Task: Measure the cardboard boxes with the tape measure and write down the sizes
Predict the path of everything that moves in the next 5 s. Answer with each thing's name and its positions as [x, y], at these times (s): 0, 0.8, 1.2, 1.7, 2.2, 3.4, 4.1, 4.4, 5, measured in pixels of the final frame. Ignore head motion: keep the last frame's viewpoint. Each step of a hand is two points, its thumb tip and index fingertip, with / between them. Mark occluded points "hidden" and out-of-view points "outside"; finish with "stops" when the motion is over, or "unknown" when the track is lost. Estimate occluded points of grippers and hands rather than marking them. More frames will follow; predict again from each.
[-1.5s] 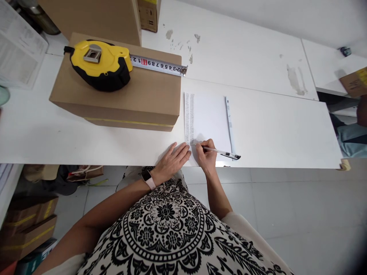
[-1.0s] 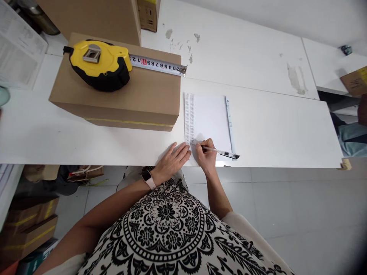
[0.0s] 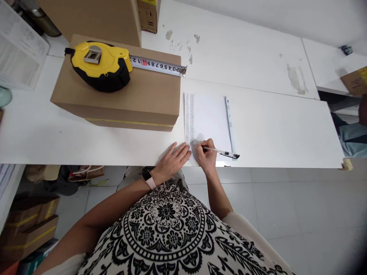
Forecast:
yellow and black tape measure: [102, 66] [102, 66] [102, 66] [102, 66] [102, 64] [99, 66] [3, 73] [7, 79] [43, 146]
black and clear pen: [220, 152] [220, 152] [222, 152] [198, 140] stops
cardboard box with yellow tape stripe: [121, 86] [121, 86] [121, 86] [121, 86] [121, 86] [116, 98] [104, 99] stops
left hand: [184, 161]/[190, 152] [183, 161]/[190, 152] [183, 161]/[190, 152] [162, 139]/[164, 128] [116, 93]/[79, 32] [95, 58]/[72, 46] outside outside [4, 160]/[30, 134]
right hand: [197, 144]/[201, 148] [197, 143]/[201, 148] [200, 142]/[203, 147] [208, 132]/[199, 122] [214, 118]/[218, 103] [155, 107]/[177, 72] [163, 102]/[156, 93] [163, 102]/[156, 92] [177, 60]/[162, 43]

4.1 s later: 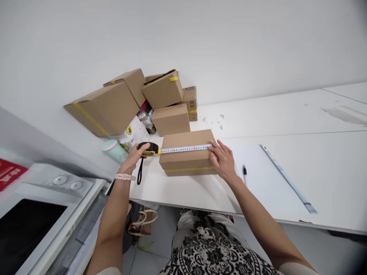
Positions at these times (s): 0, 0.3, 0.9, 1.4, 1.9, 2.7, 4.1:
yellow and black tape measure: [149, 150] [148, 151] [156, 179] [208, 194] [215, 200] [207, 200] [147, 159]
cardboard box with yellow tape stripe: [189, 153] [189, 153] [189, 153] [189, 153] [189, 153] [189, 153] [182, 151]
left hand: [151, 143]/[147, 147] [149, 144]/[149, 148] [157, 178]/[157, 171] [204, 187]/[211, 194] [210, 187]/[223, 201] [204, 193]/[211, 191] [144, 155]/[149, 151]
right hand: [212, 153]/[207, 149] [212, 154]/[206, 149] [218, 134]/[210, 130] [201, 127]/[195, 124] [200, 133]/[196, 132] [210, 124]/[206, 123] [197, 179]/[201, 160]

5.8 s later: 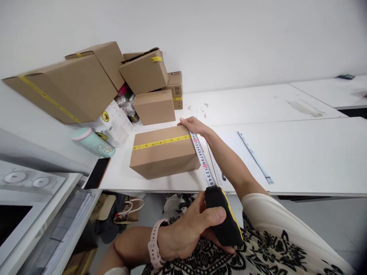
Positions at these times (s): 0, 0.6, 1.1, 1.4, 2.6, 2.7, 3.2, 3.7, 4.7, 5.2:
yellow and black tape measure: [222, 216] [222, 220] [225, 220] [225, 220] [148, 145] [151, 145] [154, 127] [153, 121] stops
black and clear pen: [224, 176] [224, 176] [224, 176] [224, 176] [224, 176] [224, 176] [223, 163] [258, 169] [245, 169] [245, 169]
cardboard box with yellow tape stripe: [166, 151] [166, 151] [166, 151] [166, 151] [171, 152] [172, 153] [163, 133] stops
left hand: [227, 211]/[223, 203] [225, 214]/[222, 205] [228, 214]/[222, 205] [226, 213]/[222, 204] [156, 150]/[141, 125] [158, 149]/[150, 131] [165, 128]/[153, 118] [227, 202]/[227, 183] [220, 191]/[224, 180] unknown
right hand: [176, 118]/[178, 129] [183, 114]/[176, 125] [179, 122]/[177, 124] [179, 122]/[177, 124] [203, 150]/[198, 142] [204, 152]/[199, 144] [220, 156]/[221, 152] [237, 161]/[233, 164] [225, 167]/[232, 174] [225, 167]/[232, 174]

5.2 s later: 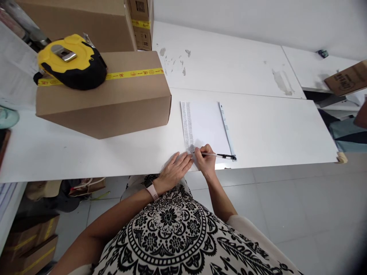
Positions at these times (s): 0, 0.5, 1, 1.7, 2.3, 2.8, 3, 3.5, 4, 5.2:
black and clear pen: [217, 154] [218, 155] [218, 155] [218, 155] [218, 155] [219, 155] [219, 155] [221, 155] [220, 155] [202, 142]
right hand: [196, 148]/[201, 155] [196, 147]/[202, 154] [197, 147]/[202, 154] [197, 147]/[203, 154] [198, 147]/[203, 154] [199, 147]/[203, 154] [198, 147]/[203, 154] [200, 148]/[204, 155] [199, 147]/[204, 154] [193, 136]/[192, 126]

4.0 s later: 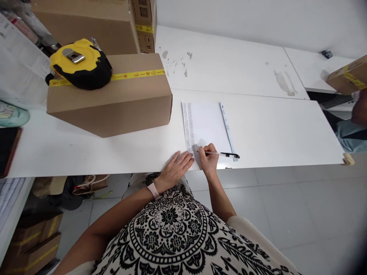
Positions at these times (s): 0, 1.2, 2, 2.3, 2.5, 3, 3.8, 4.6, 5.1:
yellow and black tape measure: [81, 65] [80, 65] [19, 128] [53, 126] [120, 118] [161, 116] [159, 116] [49, 134] outside
black and clear pen: [220, 154] [201, 142] stops
cardboard box with yellow tape stripe: [111, 94] [111, 94] [124, 113] [138, 132] [132, 135] stops
left hand: [186, 169]/[194, 159] [91, 72]/[40, 41] outside outside/[22, 106] [87, 108]/[113, 107] [171, 100]/[170, 105] [168, 100]/[165, 106] [13, 126]/[40, 126] outside
right hand: [200, 146]/[205, 153] [194, 135]/[193, 125] [171, 125]/[174, 108] [184, 118]/[184, 106] [197, 115]/[190, 107] [177, 146]/[174, 145] [165, 144]/[162, 145] [175, 135]/[164, 122] [170, 135]/[159, 126]

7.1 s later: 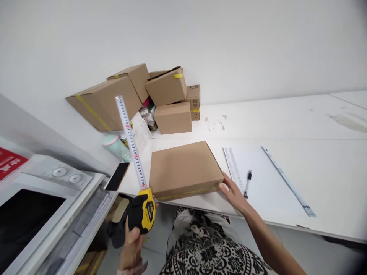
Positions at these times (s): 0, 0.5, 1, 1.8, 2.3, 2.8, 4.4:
yellow and black tape measure: [142, 212] [162, 206] [182, 235] [195, 218] [197, 213] [199, 213] [136, 183]
cardboard box with yellow tape stripe: [185, 171] [189, 164] [182, 163] [182, 163] [182, 163] [182, 163] hidden
left hand: [133, 223]/[137, 200] [155, 210]/[162, 189] [173, 226]/[187, 223] [195, 215]/[202, 202] [199, 214]/[200, 192] [200, 217]/[199, 189] [121, 188]/[134, 172]
right hand: [217, 184]/[215, 167] [212, 186]/[218, 171] [214, 139]/[209, 133] [199, 139]/[199, 145] stops

